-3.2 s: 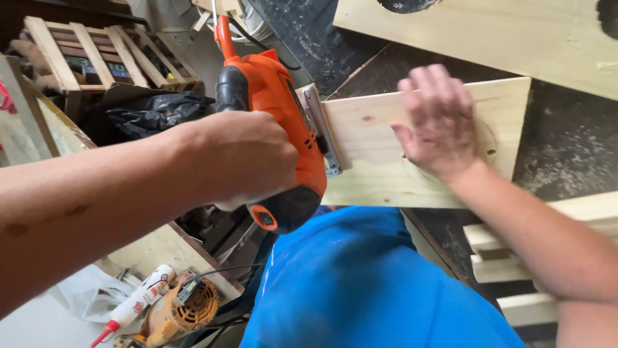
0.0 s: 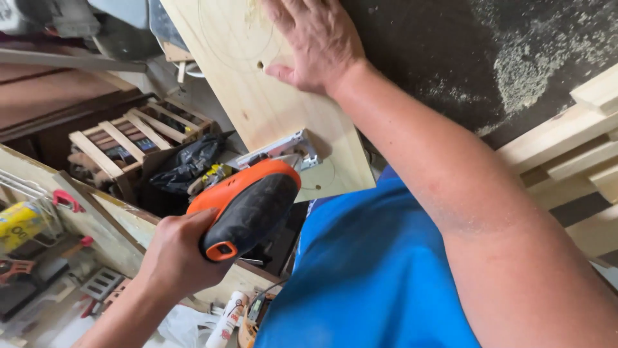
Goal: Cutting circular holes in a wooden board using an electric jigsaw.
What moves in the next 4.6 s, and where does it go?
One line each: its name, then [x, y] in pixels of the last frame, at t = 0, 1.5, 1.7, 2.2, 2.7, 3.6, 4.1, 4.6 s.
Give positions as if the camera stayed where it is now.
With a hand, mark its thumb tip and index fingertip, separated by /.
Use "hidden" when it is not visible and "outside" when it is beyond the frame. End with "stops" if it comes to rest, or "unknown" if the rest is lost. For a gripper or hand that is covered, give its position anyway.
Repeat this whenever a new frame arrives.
orange and black jigsaw: [249, 201] [249, 191] [250, 192] [249, 189] [250, 184] [248, 170] [246, 167] [247, 164]
left hand: [219, 244]/[216, 244] [215, 230]/[219, 232] [213, 230]/[217, 230] [210, 230]/[217, 225] [208, 226]/[217, 223] [196, 209]/[209, 213] [207, 200]/[211, 209] [216, 196]/[212, 206]

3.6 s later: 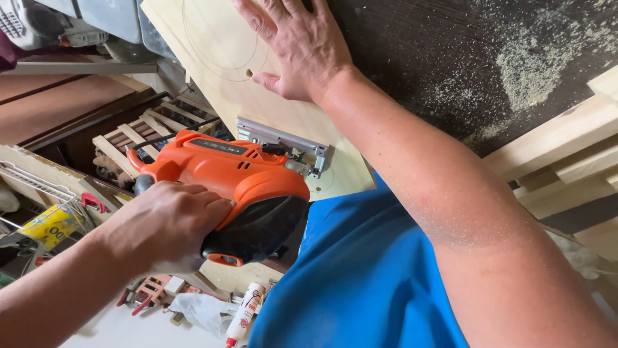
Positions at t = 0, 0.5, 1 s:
left hand: [192, 227]/[204, 231] [202, 218]/[205, 228] [211, 214]/[207, 224]

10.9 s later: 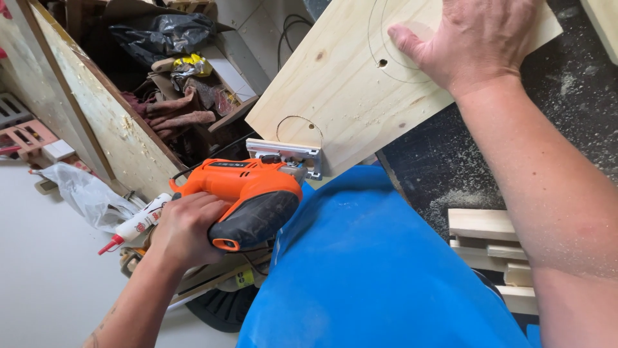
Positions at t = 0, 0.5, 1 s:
left hand: [230, 220]/[238, 213] [219, 225]/[235, 215] [211, 222]/[228, 213]

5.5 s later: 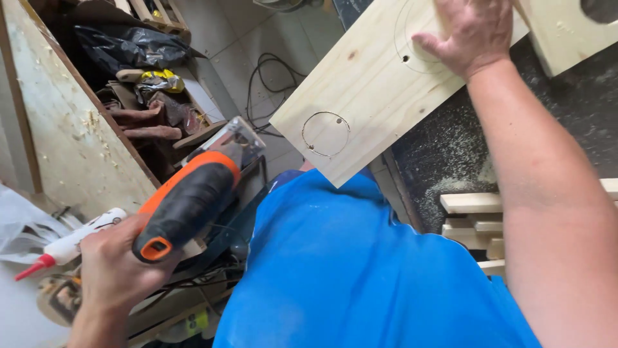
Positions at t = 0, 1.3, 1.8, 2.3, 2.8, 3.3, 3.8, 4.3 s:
orange and black jigsaw: [196, 193] [159, 178] [177, 190] [231, 195] [249, 198] [197, 211] [178, 200] [164, 208]
wooden board with drawn circles: [391, 72] [358, 79] [368, 82] [338, 82] [330, 85] [345, 74] [381, 67] [345, 69]
left hand: [167, 245]/[161, 243] [150, 216]/[140, 219] [170, 229]/[161, 233] [227, 240]/[218, 237] [244, 247]/[231, 253] [202, 250]/[190, 265] [180, 236]/[172, 245] [166, 242]/[158, 246]
right hand: [411, 38]/outside [386, 171]/[397, 141] [457, 90]/[451, 64] [422, 19]/[414, 9] [407, 31]/[419, 22] [438, 78]/[461, 72] [415, 139]/[452, 115] [290, 125]/[324, 120]

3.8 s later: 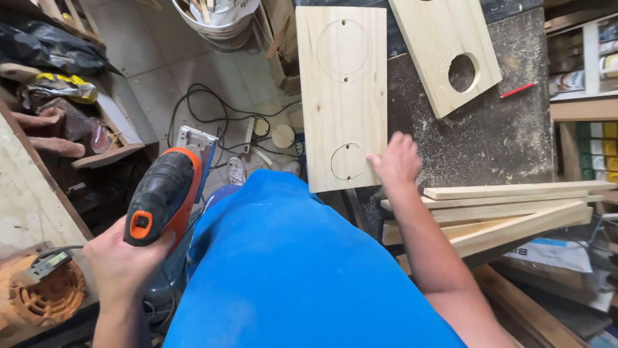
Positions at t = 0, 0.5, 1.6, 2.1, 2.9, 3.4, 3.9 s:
orange and black jigsaw: [169, 190] [124, 210] [159, 175] [211, 82] [252, 54] stops
wooden board with drawn circles: [343, 100] [328, 92] [336, 107] [352, 103] [356, 108] [351, 114] [348, 114]
left hand: [168, 231]/[155, 242] [122, 252]/[107, 259] [135, 217]/[133, 210] [171, 108]/[185, 105] [219, 59]/[220, 66] [206, 49]/[211, 60] [210, 49]/[213, 63]
right hand: [368, 155]/[392, 139] [270, 135]/[301, 133] [337, 87]/[354, 63] [343, 91]/[360, 63] [342, 93]/[363, 64] [337, 94]/[362, 64] [334, 94]/[363, 62]

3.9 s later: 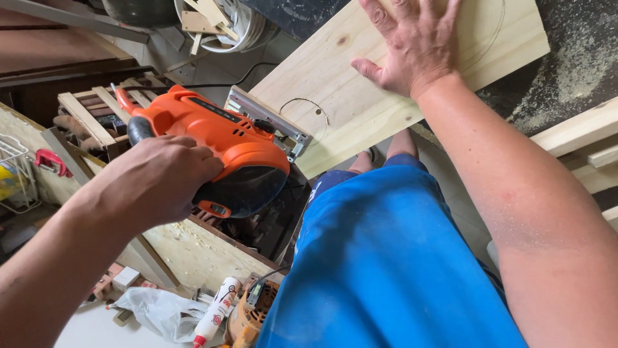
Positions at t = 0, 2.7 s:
orange and black jigsaw: [222, 147] [228, 133]
left hand: [188, 179]/[196, 191] [193, 169]/[201, 177]

